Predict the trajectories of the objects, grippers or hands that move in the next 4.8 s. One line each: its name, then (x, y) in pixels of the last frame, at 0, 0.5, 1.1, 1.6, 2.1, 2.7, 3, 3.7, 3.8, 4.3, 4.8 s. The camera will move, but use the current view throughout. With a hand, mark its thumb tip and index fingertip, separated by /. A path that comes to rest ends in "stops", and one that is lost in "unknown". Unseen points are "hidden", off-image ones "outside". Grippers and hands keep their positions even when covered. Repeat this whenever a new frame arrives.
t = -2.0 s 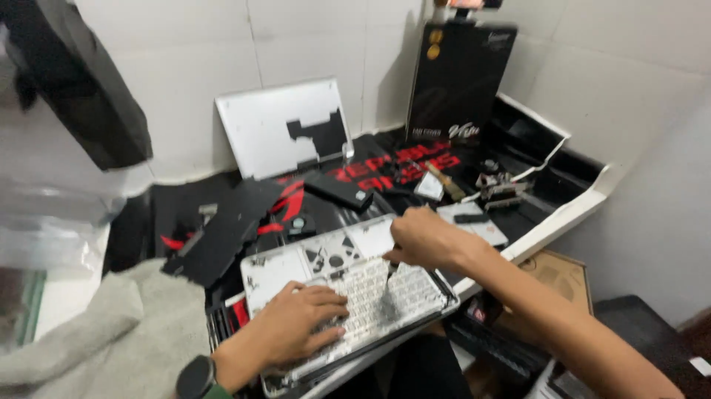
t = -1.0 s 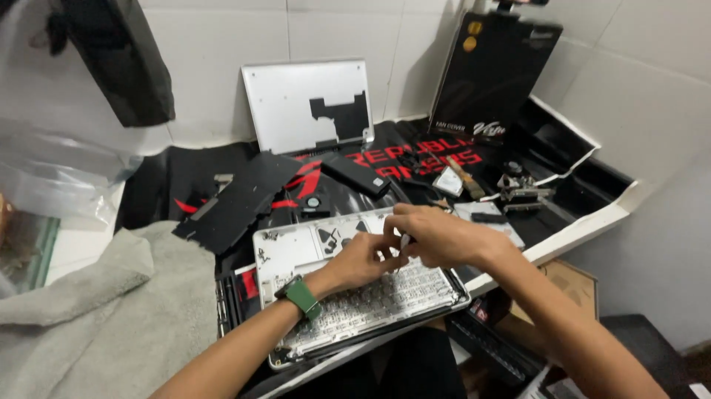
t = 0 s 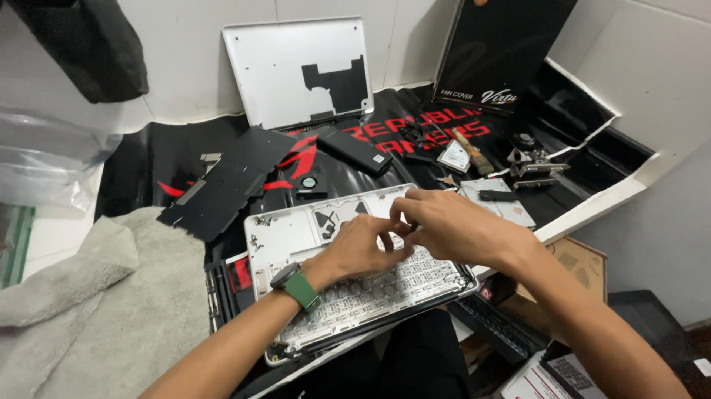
black and silver precision screwdriver: (411, 226) (410, 226) (392, 212) (359, 183) (229, 225) (233, 229) (234, 229) (289, 242) (304, 253) (378, 245) (430, 237)
silver laptop keyboard panel: (375, 292) (375, 292) (375, 292) (375, 292) (375, 292) (375, 292) (375, 292) (375, 292) (375, 292) (375, 292) (361, 294)
left hand: (414, 254)/(404, 248) (419, 250)/(410, 235) (411, 241)/(401, 229) (387, 209)/(382, 192) (275, 234)/(269, 224) (269, 239)/(264, 232) (270, 240)/(265, 233) (297, 274)/(294, 260) (299, 288)/(308, 270) (277, 265)/(260, 260) (285, 271)/(269, 269)
right hand: (407, 242)/(402, 225) (409, 234)/(403, 218) (421, 223)/(411, 172) (387, 227)/(386, 229) (379, 188)/(375, 187) (377, 193)/(374, 195) (378, 193)/(375, 195) (355, 202)/(345, 160) (324, 268)/(317, 184) (380, 249)/(389, 209) (442, 232)/(454, 214)

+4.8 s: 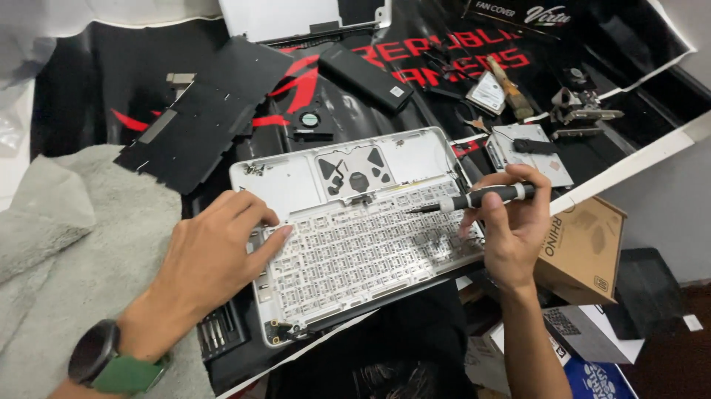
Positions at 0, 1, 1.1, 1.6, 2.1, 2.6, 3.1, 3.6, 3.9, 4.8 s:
black and silver precision screwdriver: (472, 201) (504, 182) (498, 184) (490, 190) (459, 177) (520, 217) (507, 201) (475, 191) (453, 195) (469, 216)
left hand: (289, 232)/(267, 229) (300, 234)/(297, 214) (301, 234)/(297, 215) (296, 230)/(295, 221) (300, 238)/(299, 219) (318, 277)/(310, 225) (319, 278)/(309, 226) (318, 277)/(308, 226) (317, 277)/(307, 226) (308, 272)/(310, 226)
right hand: (492, 196)/(507, 173) (504, 187)/(544, 140) (490, 190)/(523, 141) (486, 197)/(508, 149) (458, 181)/(474, 133) (513, 223)/(526, 172) (500, 214)/(529, 160) (473, 198)/(496, 150) (452, 205)/(471, 156) (474, 225)/(492, 176)

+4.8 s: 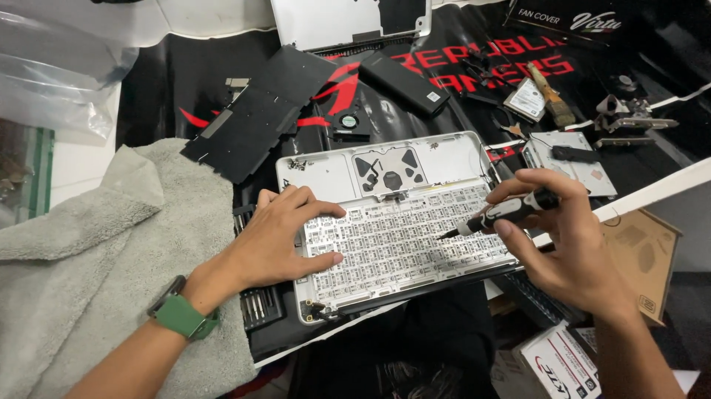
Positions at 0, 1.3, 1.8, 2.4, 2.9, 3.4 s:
black and silver precision screwdriver: (498, 215) (531, 232) (526, 235) (515, 239) (510, 247) (516, 244)
right hand: (503, 225)/(522, 176) (530, 238)/(540, 194) (529, 244)/(534, 211) (499, 241)/(531, 223) (503, 239)/(530, 239) (509, 250)/(514, 248)

